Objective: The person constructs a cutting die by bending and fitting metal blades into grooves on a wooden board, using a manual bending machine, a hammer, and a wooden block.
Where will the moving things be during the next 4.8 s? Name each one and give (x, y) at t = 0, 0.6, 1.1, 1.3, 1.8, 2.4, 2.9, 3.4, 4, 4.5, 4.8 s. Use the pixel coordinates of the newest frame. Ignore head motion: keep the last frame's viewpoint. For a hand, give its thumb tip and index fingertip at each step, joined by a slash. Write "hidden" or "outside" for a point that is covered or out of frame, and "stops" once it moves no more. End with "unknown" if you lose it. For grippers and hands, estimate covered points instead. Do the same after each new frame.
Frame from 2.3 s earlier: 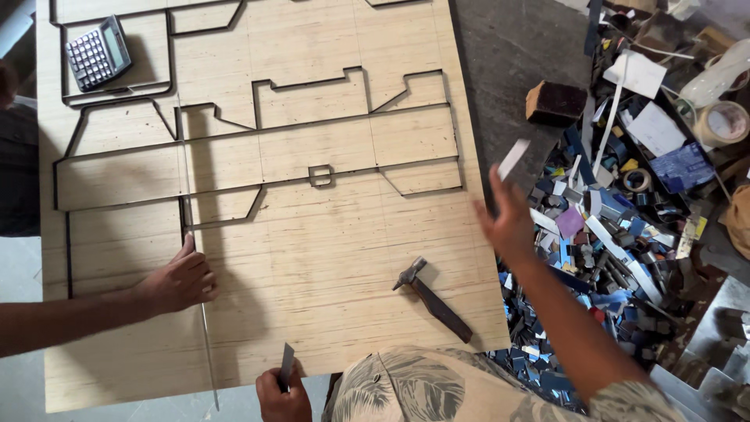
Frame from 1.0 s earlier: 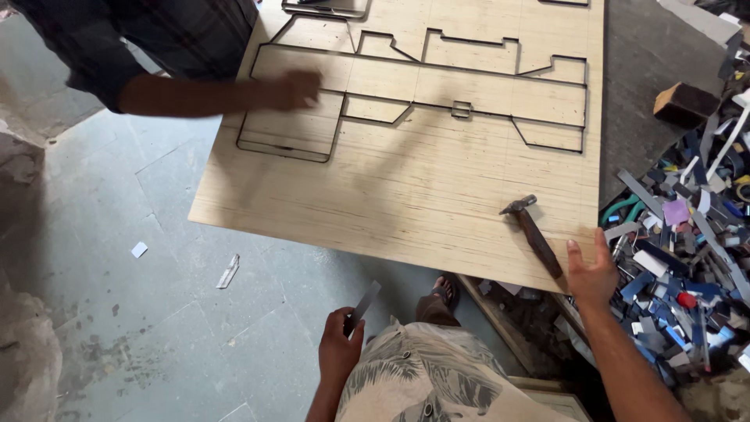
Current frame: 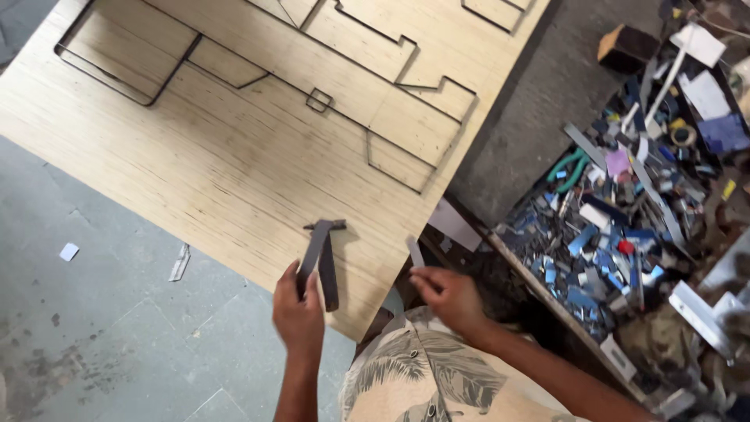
wide grey steel strip: (313, 254) (382, 115) (384, 108) (382, 106) (383, 106) (381, 102) (382, 102) (382, 102) (382, 109) (461, 101) (618, 160)
small hacksaw blade piece: (415, 252) (446, 132) (430, 104) (425, 105) (426, 105) (375, 124) (375, 125) (373, 126) (425, 137) (424, 128) (424, 128)
left hand: (312, 273)/(296, 261) (376, 134)/(365, 123) (377, 133)/(367, 128) (375, 131)/(365, 125) (376, 133)/(365, 123) (374, 135)/(362, 126) (375, 135)/(363, 127) (375, 135)/(364, 128) (376, 135)/(367, 132) (441, 136)/(437, 121) (565, 178)/(576, 169)
right hand: (413, 282)/(415, 268) (464, 127)/(465, 120) (434, 97)/(432, 98) (429, 99)/(423, 98) (420, 103)/(423, 94) (380, 121)/(378, 116) (376, 122)/(380, 120) (379, 125)/(378, 125) (437, 126)/(438, 116) (592, 270)/(602, 262) outside

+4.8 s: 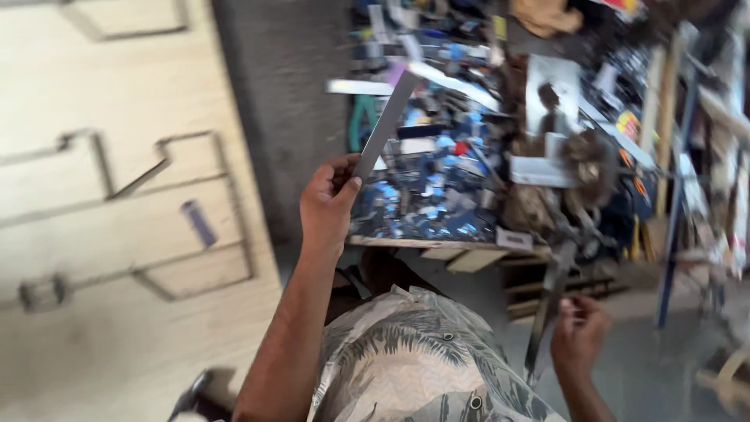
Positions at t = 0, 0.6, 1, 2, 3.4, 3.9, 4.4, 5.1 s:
wide grey steel strip: (384, 125) (526, 176) (524, 181) hidden hidden hidden hidden (624, 179)
yellow-handled pliers: hidden (655, 227) (655, 227) (662, 209) (725, 183) (718, 152) (723, 170) (730, 194)
long steel cutter lever: (546, 311) (614, 368) (682, 332) (672, 300) stops
metal sliding stop with screw: hidden (603, 174) (603, 174) (603, 174) (606, 183) (613, 183) (613, 183) (651, 185)
left hand: (357, 179)/(358, 161) (496, 172)/(497, 166) (516, 171)/(504, 157) (664, 161)/(670, 150) (641, 185)/(635, 168) (638, 185)/(629, 172) (650, 184)/(639, 171) (651, 145)/(659, 134)
right hand: (564, 303)/(571, 307) outside outside/(712, 418) (630, 231)/(662, 221) (721, 192)/(723, 167) (725, 143)/(717, 127) unknown

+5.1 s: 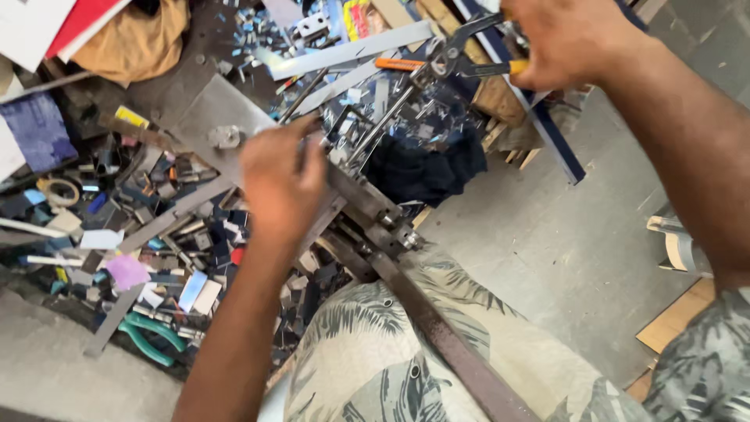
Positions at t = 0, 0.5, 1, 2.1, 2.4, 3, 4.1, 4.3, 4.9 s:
wide grey steel strip: (325, 217) (314, 219) (321, 210) (326, 207) (329, 206) stops
yellow-handled pliers: (475, 49) (475, 50) (480, 51) (489, 59) (483, 85) (476, 122) hidden hidden (474, 150)
left hand: (316, 143)/(309, 125) (302, 222)/(290, 237) (316, 223)/(305, 208) (321, 233)/(319, 199) stops
right hand: (509, 71)/(517, 24) (517, 70)/(519, 13) (520, 71)/(525, 15) (526, 85)/(548, 30) (508, 114)/(531, 71) (499, 143)/(500, 111) (419, 107)/(418, 115) (414, 107)/(420, 116) (421, 118)/(420, 117)

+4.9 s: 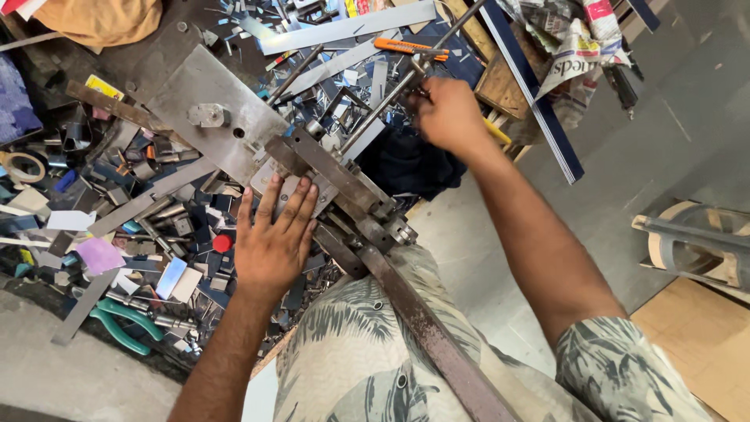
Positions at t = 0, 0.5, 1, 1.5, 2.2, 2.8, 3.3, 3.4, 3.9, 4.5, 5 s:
wide grey steel strip: (322, 192) (322, 191) (323, 190) (323, 190) (325, 189) (295, 218) stops
long steel cutter lever: (439, 338) (439, 338) (439, 338) (439, 338) (466, 362) (414, 282) (414, 282) (414, 282) (414, 282) (414, 282) hidden
short grey steel strip: hidden hidden hidden hidden hidden hidden (230, 281) (232, 278) (248, 296) hidden hidden
left hand: (313, 222)/(313, 186) (312, 221)/(313, 185) (312, 222)/(312, 186) (312, 223)/(313, 186) (316, 224)/(316, 185) (267, 262)/(264, 233) (195, 285)/(226, 265) (199, 285)/(230, 265) (238, 304)/(237, 293) (214, 230)/(194, 210) (309, 27)/(308, 13)
right hand: (421, 104)/(419, 104) (439, 93)/(430, 73) (427, 82)/(433, 103) (437, 75)/(429, 107) (496, 392)/(473, 374) (446, 225)/(454, 208) (445, 179)/(432, 157) (444, 188)/(434, 167) (376, 113)/(384, 105) (374, 108)/(374, 99) (363, 123)/(365, 91)

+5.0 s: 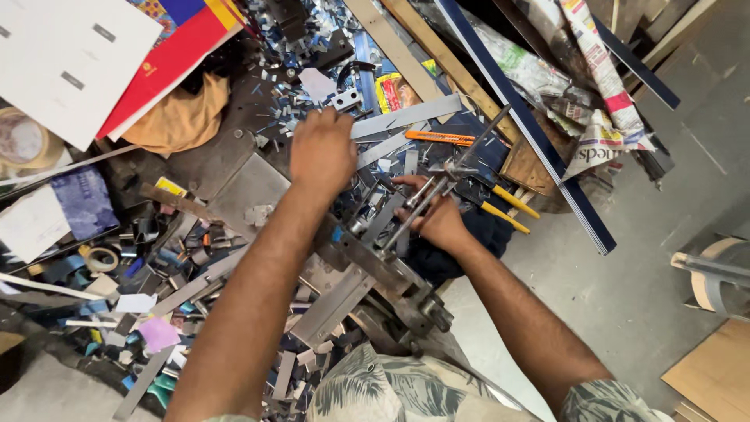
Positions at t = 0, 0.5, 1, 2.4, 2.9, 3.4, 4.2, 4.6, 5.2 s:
short grey steel strip: hidden hidden hidden (402, 160) hidden hidden hidden (345, 191) outside
short grey steel strip: (384, 216) (382, 220) (382, 220) hidden (430, 225) (427, 230) (424, 232) (453, 230) (327, 333)
long grey steel strip: (396, 118) (393, 119) (376, 135) (390, 133) (412, 132) (414, 133) (447, 107) (323, 74) (256, 385)
left hand: (348, 138)/(348, 126) (339, 129)/(342, 119) (334, 120)/(337, 105) (390, 197)/(386, 195) (388, 195)/(383, 189) (385, 201)/(384, 193) (408, 178)/(405, 173) (329, 174)/(324, 168) outside
right hand: (397, 214)/(398, 185) (395, 217)/(394, 196) (397, 214)/(399, 194) (416, 224)/(423, 225) (431, 222)/(434, 229) (424, 224)/(431, 232) (423, 224)/(426, 229) (462, 240)/(452, 235) (323, 408)/(314, 407)

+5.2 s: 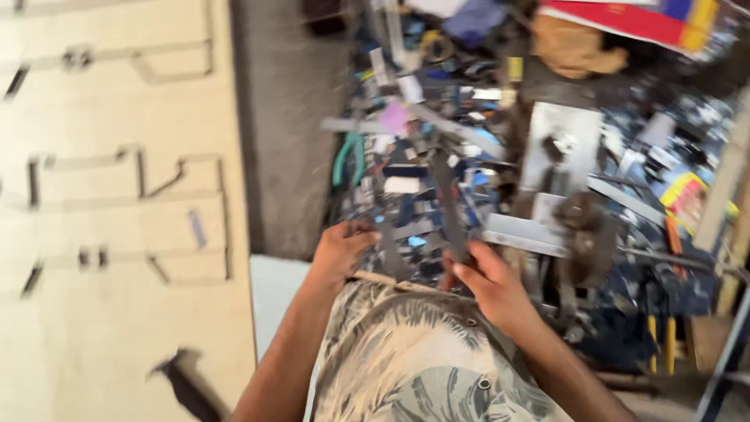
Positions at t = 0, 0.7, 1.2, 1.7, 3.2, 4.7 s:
short grey steel strip: (388, 244) (272, 163) (293, 186) (126, 218) (115, 219) (35, 235)
short grey steel strip: (470, 244) (309, 184) hidden hidden hidden hidden
long grey steel strip: (448, 205) (250, 147) (262, 157) stops
left hand: (374, 236)/(371, 234) (275, 187)/(268, 190) (285, 183)/(290, 190) (117, 233)/(118, 222) (112, 235)/(112, 227) (27, 240)/(23, 234)
right hand: (461, 268)/(451, 261) (299, 204)/(311, 200) (309, 191)/(315, 174) (312, 207)/(319, 197) (312, 214)/(317, 205) (314, 215)/(321, 208)

